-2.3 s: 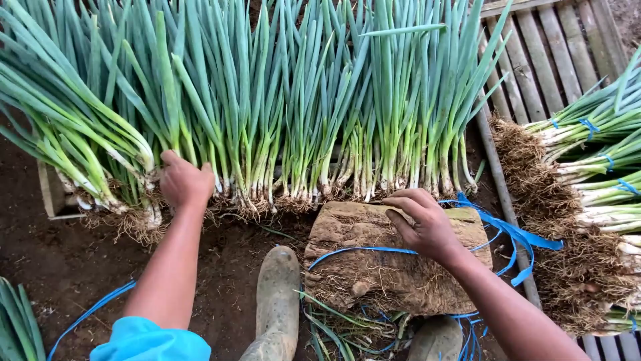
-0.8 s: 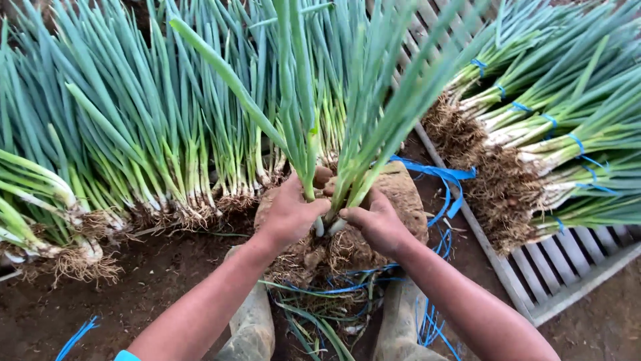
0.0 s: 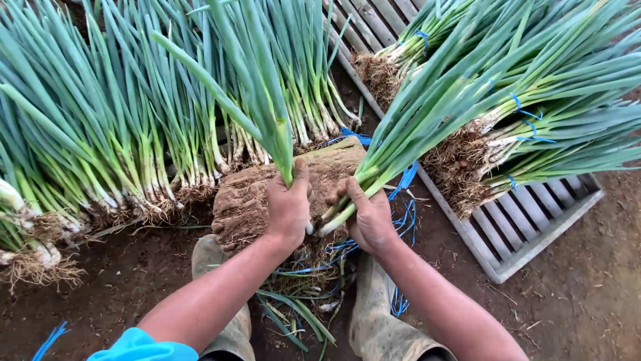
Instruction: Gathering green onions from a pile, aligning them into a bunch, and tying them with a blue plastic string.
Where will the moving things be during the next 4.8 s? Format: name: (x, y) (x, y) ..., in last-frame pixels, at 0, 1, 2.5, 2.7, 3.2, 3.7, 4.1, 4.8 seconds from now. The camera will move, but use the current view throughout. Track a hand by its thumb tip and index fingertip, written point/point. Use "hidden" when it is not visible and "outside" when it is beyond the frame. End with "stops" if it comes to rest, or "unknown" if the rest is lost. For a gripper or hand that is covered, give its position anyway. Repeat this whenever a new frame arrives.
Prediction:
bunch of green onions: (325, 165) (259, 184) (295, 147) (280, 139) (282, 138) (248, 138) (192, 137) (278, 147)
left hand: (303, 159)/(314, 172) (163, 150)/(192, 166) (284, 206)/(285, 196) (278, 204)/(286, 180) (290, 184)/(276, 163) (273, 165)/(270, 169) (227, 149)/(228, 152) (233, 193)/(252, 177)
right hand: (346, 179)/(348, 178) (331, 158)/(326, 152) (284, 190)/(311, 158) (283, 182)/(308, 151) (294, 190)/(303, 163) (303, 190)/(313, 159) (320, 184)/(333, 154) (295, 199)/(301, 194)

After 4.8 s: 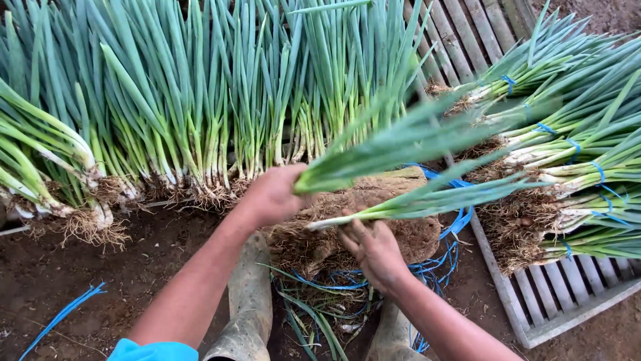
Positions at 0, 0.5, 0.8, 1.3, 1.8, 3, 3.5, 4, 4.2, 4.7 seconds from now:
bunch of green onions: (351, 165) (310, 158) (232, 121) (203, 115) (218, 116) (220, 118) (224, 121) (231, 122) (232, 124) (242, 127)
left hand: (300, 203)/(320, 190) (273, 197)/(284, 175) (239, 155)/(234, 146) (216, 147)/(208, 139) (230, 150)/(223, 141) (228, 148)/(225, 141) (231, 150)/(227, 145) (232, 152)/(229, 149) (235, 157)/(230, 144) (234, 159)/(235, 149)
right hand: (354, 220)/(355, 214) (351, 216)/(345, 198) (349, 204)/(341, 190) (337, 203)/(322, 191) (335, 214)/(326, 199) (340, 215)/(316, 206) (323, 220)/(305, 204) (327, 220)/(316, 205) (329, 217)/(318, 201) (329, 220)/(317, 206)

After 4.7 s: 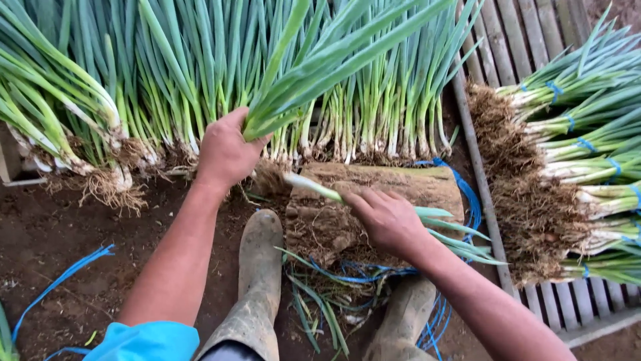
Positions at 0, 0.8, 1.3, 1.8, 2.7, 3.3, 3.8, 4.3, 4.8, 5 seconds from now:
bunch of green onions: (278, 102) (324, 144) (324, 144) (282, 103) (422, 177) (387, 163) (329, 148) (313, 147) stops
left hand: (268, 135)/(269, 125) (298, 190)/(295, 164) (293, 189)/(290, 174) (276, 144)/(282, 130) (384, 197)/(390, 187) (360, 161)/(361, 155) (280, 123)/(283, 122) (252, 123)/(256, 128) (243, 122)/(245, 125) (243, 120)/(246, 125)
right hand: (354, 210)/(342, 194) (365, 211)/(363, 197) (364, 208)/(361, 195) (361, 207)/(349, 193) (395, 209)/(384, 203) (381, 195)/(383, 188) (358, 180)/(351, 166) (363, 183)/(344, 169) (363, 183)/(345, 170) (361, 187)/(343, 176)

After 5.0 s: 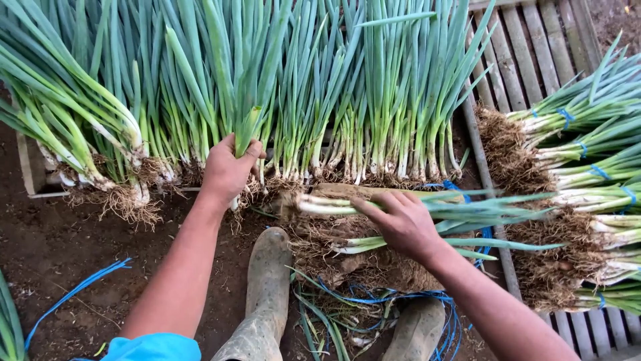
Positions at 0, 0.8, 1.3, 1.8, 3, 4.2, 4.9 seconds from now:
bunch of green onions: (325, 170) (330, 173) (335, 179) (346, 186) (380, 194) stops
left hand: (259, 143)/(262, 147) (280, 145)/(278, 152) (285, 147)/(284, 150) (298, 152)/(294, 156) (340, 197)/(337, 192) (336, 189)/(333, 187) (328, 188)/(329, 185)
right hand: (371, 211)/(353, 199) (369, 214)/(352, 202) (371, 217)/(358, 208) (380, 225)/(371, 215) (336, 255)/(343, 241) (349, 228)/(350, 231) (344, 245)/(344, 239)

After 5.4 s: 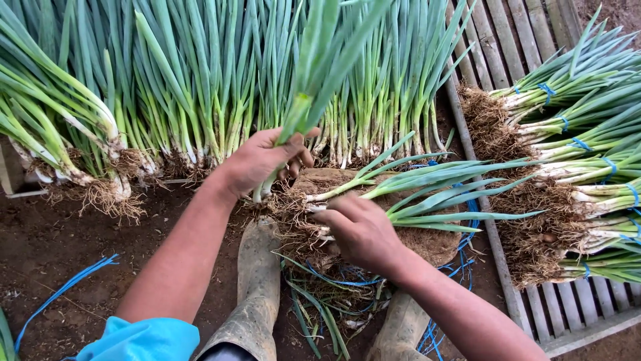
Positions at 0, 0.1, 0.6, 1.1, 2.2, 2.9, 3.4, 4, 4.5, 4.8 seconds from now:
bunch of green onions: (356, 170) (361, 170) (397, 193) (392, 187) (400, 185) (397, 186) (386, 174) (376, 147) (372, 144) (388, 149)
left hand: (302, 138)/(316, 137) (312, 158)/(322, 152) (297, 114)/(291, 99) (266, 113)/(276, 115) (340, 179)/(327, 152) (344, 221)/(339, 206) (366, 230)/(356, 209) (358, 210)/(363, 178) (368, 203)/(366, 173) (352, 179)/(365, 170)
right hand: (326, 220)/(316, 218) (335, 208)/(311, 204) (388, 179)/(376, 177) (381, 170)/(362, 158) (384, 171)/(370, 162) (365, 246)/(364, 245) (364, 207)/(359, 217) (364, 208)/(386, 177) (365, 206)/(383, 168) (360, 205)/(376, 168)

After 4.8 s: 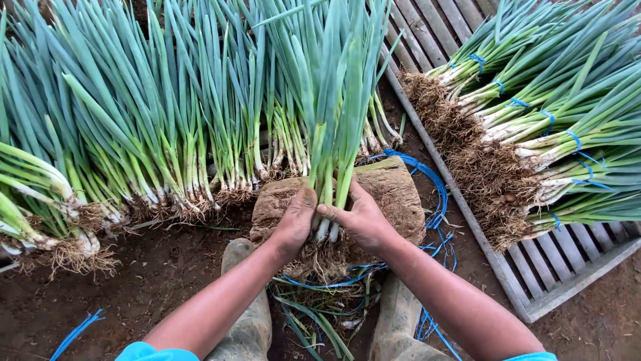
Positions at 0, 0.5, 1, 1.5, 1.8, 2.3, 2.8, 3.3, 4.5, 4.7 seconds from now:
bunch of green onions: (335, 150) (331, 146) (316, 148) (341, 150) (335, 149) (321, 145) (308, 146) (303, 141) (251, 139) (230, 140)
left hand: (306, 186)/(322, 174) (307, 183)/(324, 177) (297, 191)/(304, 182) (318, 190)/(321, 169) (311, 188)/(326, 168) (286, 190)/(305, 170) (290, 197)/(318, 168) (308, 204)/(313, 177) (305, 191)/(301, 166) (289, 185)/(279, 160)
right hand: (317, 210)/(328, 170) (333, 200)/(340, 169) (315, 210)/(321, 185) (329, 205)/(334, 180) (316, 206)/(325, 182) (326, 188)/(323, 165) (304, 203)/(323, 166) (314, 185)/(321, 178) (336, 176)/(315, 157) (305, 224)/(307, 171)

